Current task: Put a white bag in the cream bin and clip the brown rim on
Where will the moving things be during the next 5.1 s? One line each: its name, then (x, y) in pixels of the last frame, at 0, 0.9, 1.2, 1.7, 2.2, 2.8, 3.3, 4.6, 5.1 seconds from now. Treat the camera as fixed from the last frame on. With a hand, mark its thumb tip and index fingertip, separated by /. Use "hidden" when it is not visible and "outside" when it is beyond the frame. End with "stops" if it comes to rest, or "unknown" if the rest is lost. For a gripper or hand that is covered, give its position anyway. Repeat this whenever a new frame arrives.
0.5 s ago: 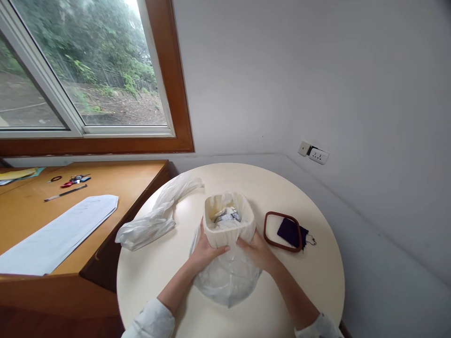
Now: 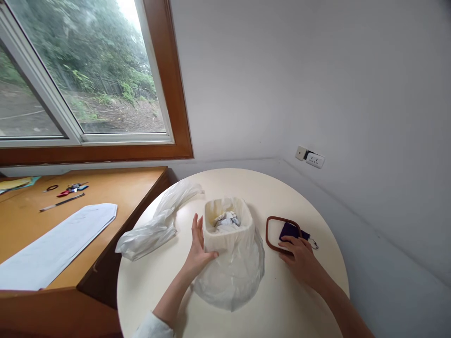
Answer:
brown plastic bin rim: (283, 236) (238, 209) (227, 209) (227, 211) (226, 212) (225, 219) (226, 214) stops
left hand: (219, 249)/(195, 215) (198, 217)/(200, 201) (208, 211)/(205, 194) (208, 211)/(207, 197) (207, 212)/(207, 197) (205, 210)/(203, 204) (209, 236)/(214, 214) (218, 237)/(218, 218) (215, 235)/(222, 234)
right hand: (283, 251)/(278, 246) (251, 233)/(243, 229) (239, 232)/(232, 229) (240, 233)/(232, 227) (240, 234)/(232, 228) (246, 236)/(235, 238) (253, 209)/(251, 194) (249, 214)/(247, 200) (248, 214)/(242, 203)

